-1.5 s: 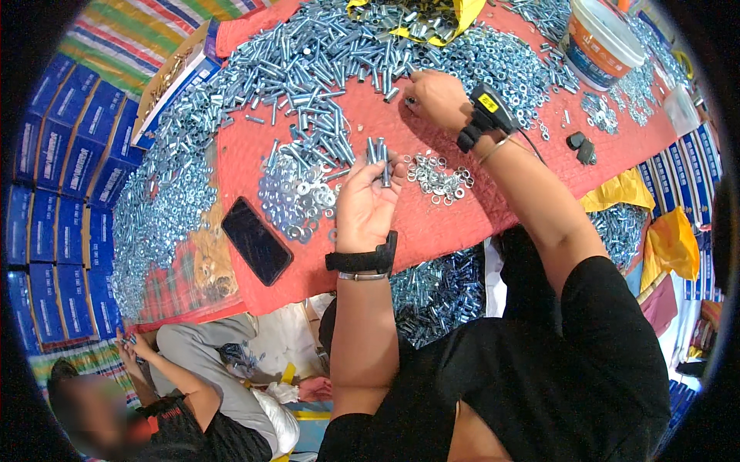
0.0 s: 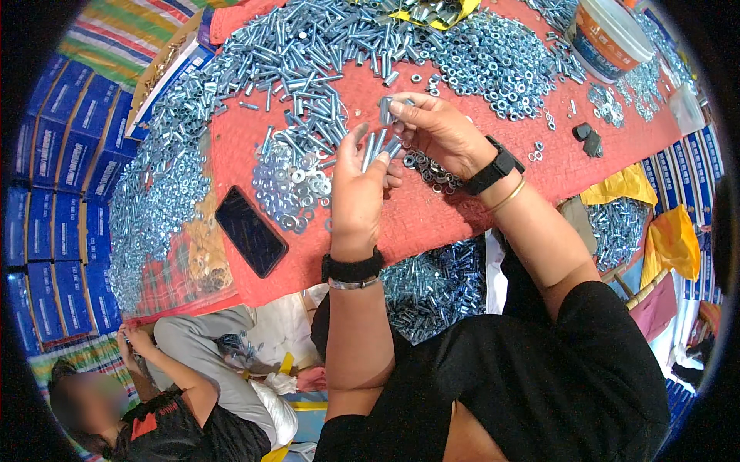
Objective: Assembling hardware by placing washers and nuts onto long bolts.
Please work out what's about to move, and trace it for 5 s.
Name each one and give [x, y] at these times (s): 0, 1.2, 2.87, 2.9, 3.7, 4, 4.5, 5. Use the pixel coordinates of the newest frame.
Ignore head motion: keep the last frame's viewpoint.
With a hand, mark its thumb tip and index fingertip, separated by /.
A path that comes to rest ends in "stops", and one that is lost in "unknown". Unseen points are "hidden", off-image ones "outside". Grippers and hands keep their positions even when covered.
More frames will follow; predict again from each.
bunch of long steel bolts: [379, 150] [381, 145] [349, 163] [349, 164] [355, 160] [347, 159] [352, 157] [356, 153]
short steel sleeves: [390, 110] [404, 123] hidden hidden hidden hidden hidden hidden
short steel sleeves: hidden hidden [393, 98] [392, 98] [404, 90] [377, 127] [369, 173] [368, 173]
left hand: [384, 154]/[367, 130] [387, 141]/[386, 128] [343, 153]/[347, 149] [343, 153]/[347, 149] [345, 153]/[355, 149] [331, 149]/[345, 143] [337, 145]/[353, 138] [341, 144]/[353, 140]
right hand: [397, 104]/[386, 108] [394, 139]/[398, 148] [388, 104]/[394, 100] [389, 103]/[395, 99] [400, 94]/[405, 88] [400, 158]/[389, 148] [379, 179]/[367, 171] [376, 180]/[372, 168]

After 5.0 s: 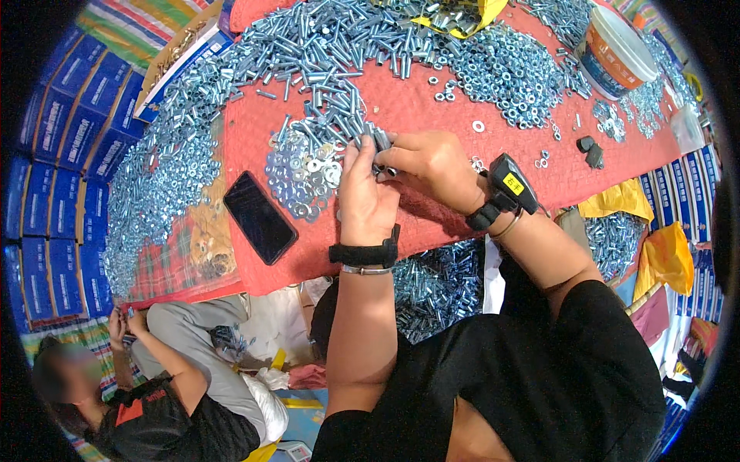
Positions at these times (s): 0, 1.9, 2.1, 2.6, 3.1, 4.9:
bunch of long steel bolts: [375, 147] [379, 154] [379, 151] [373, 152] [391, 154] [382, 177]
single steel sleeve: hidden hidden hidden [425, 59] [405, 92] hidden
left hand: [361, 137]/[372, 135] [367, 136]/[379, 147] [365, 135]/[378, 148] [353, 132]/[377, 142] [382, 131]/[392, 147] [385, 177]/[384, 153]
right hand: [393, 174]/[390, 162] [401, 132]/[384, 122] [425, 113]/[417, 107] [436, 61]/[430, 55] [417, 97]/[405, 87] [391, 204]/[365, 154]

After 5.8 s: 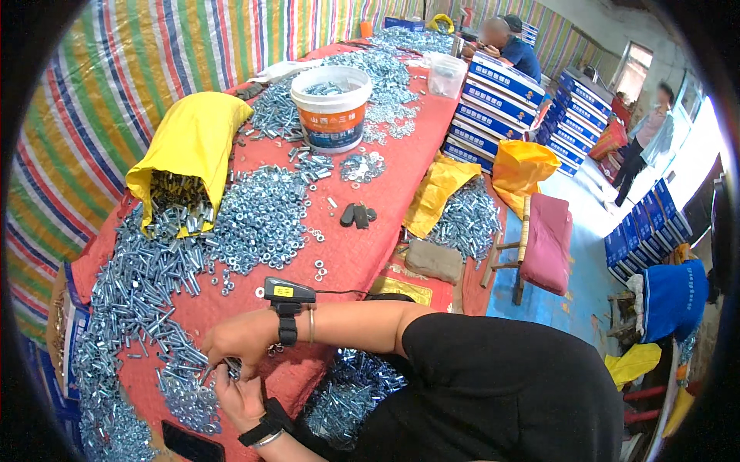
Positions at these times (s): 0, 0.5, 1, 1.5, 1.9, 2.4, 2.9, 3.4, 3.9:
bunch of long steel bolts: [232, 368] [238, 371] [241, 361] [244, 362] [240, 366] [235, 372] [236, 361] [217, 373] [191, 407]
left hand: [219, 362]/[223, 348] [229, 360]/[224, 346] [234, 358]/[228, 344] [236, 355]/[233, 344] [233, 357]/[228, 344] [230, 363]/[228, 351] [235, 357]/[240, 346] [223, 368]/[223, 357] [196, 399]/[190, 388]
right hand: [250, 378]/[223, 366] [251, 381]/[225, 365] [256, 368]/[223, 369] [262, 370]/[220, 367] [259, 373]/[211, 366] [248, 379]/[211, 367] [233, 309]/[219, 296] [256, 307]/[246, 306] [239, 365]/[232, 360]

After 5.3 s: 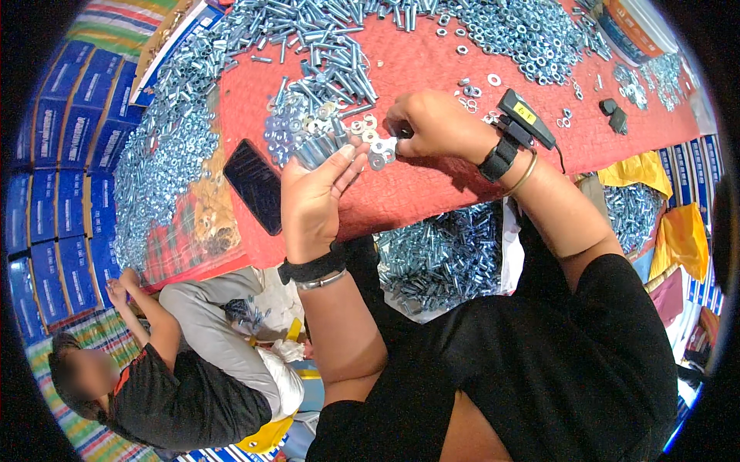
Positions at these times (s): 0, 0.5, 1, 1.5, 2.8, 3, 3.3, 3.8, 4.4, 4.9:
bunch of long steel bolts: [324, 146] [329, 147] [353, 152] [341, 151] [357, 150] [357, 150] [353, 151] [371, 149] [342, 152] [342, 140]
flat steel washer: [392, 143] [388, 128] [375, 132] hidden hidden hidden hidden hidden hidden hidden
flat steel washer: hidden hidden hidden [398, 149] [374, 130] [374, 134] [369, 132] hidden hidden hidden
left hand: [344, 148]/[346, 134] [352, 149]/[350, 136] [378, 156]/[378, 141] [359, 151]/[361, 139] [381, 153]/[378, 138] [380, 152]/[377, 136] [378, 151]/[376, 137] [393, 154]/[391, 141] [377, 158]/[377, 137] [361, 143]/[364, 126]
right hand: [406, 142]/[401, 126] [403, 134]/[394, 121] [382, 143]/[367, 127] [407, 150]/[400, 133] [387, 130]/[386, 121] [385, 136]/[382, 125] [385, 130]/[379, 124] [372, 132]/[361, 121] [366, 154]/[338, 137] [372, 113]/[350, 97]

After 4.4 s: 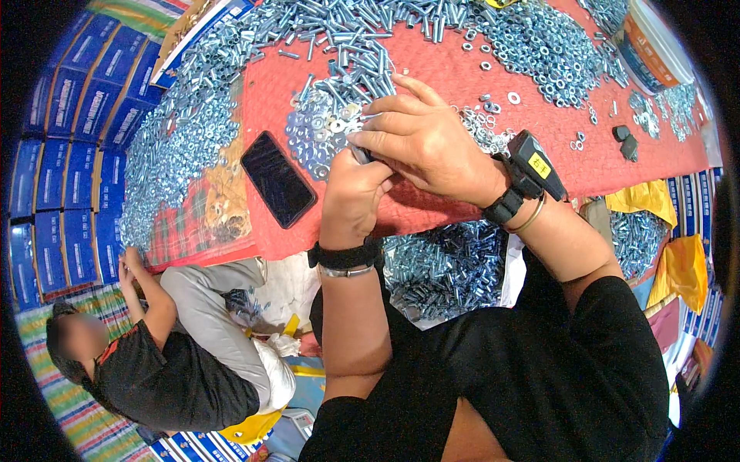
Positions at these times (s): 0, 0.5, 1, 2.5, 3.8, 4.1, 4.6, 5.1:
bunch of long steel bolts: [363, 152] [364, 142] [345, 140] [359, 144] [399, 145] [384, 146] [322, 147] [334, 148]
left hand: [397, 162]/[398, 142] [383, 146]/[387, 130] [361, 138]/[370, 126] [377, 144]/[382, 129] [414, 152]/[419, 142] [401, 152]/[408, 141] [334, 141]/[337, 130] [346, 144]/[348, 134]
right hand: [387, 157]/[362, 138] [398, 118]/[378, 100] [408, 159]/[406, 143] [412, 117]/[403, 106] [428, 75]/[422, 72] [426, 105]/[418, 103] [433, 123]/[426, 112] [457, 113]/[453, 104]

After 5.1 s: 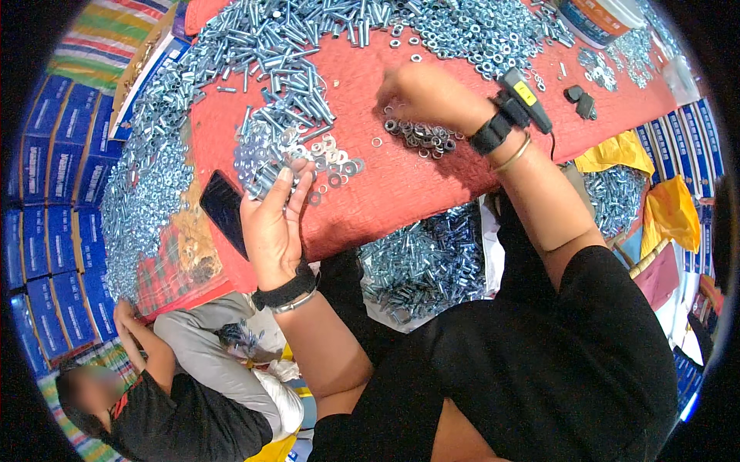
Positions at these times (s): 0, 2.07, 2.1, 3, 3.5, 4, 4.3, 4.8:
bunch of long steel bolts: [275, 177] [319, 166] [319, 167] [352, 165] [353, 158] [347, 148] [345, 149] [353, 144]
small steel nut: hidden [368, 121] [369, 121] [374, 139] [377, 130] [367, 125] stops
left hand: [285, 171]/[287, 160] [338, 169]/[341, 158] [336, 169]/[338, 158] [368, 173]/[369, 160] [373, 163]/[375, 154] [366, 153]/[362, 140] [367, 152]/[362, 140] [376, 151]/[372, 136]
right hand: [393, 114]/[389, 105] [375, 125]/[369, 114] [376, 125]/[371, 115] [387, 135]/[376, 131] [394, 132]/[385, 125] [385, 130]/[375, 119] [380, 129]/[367, 116] [379, 128]/[370, 116]

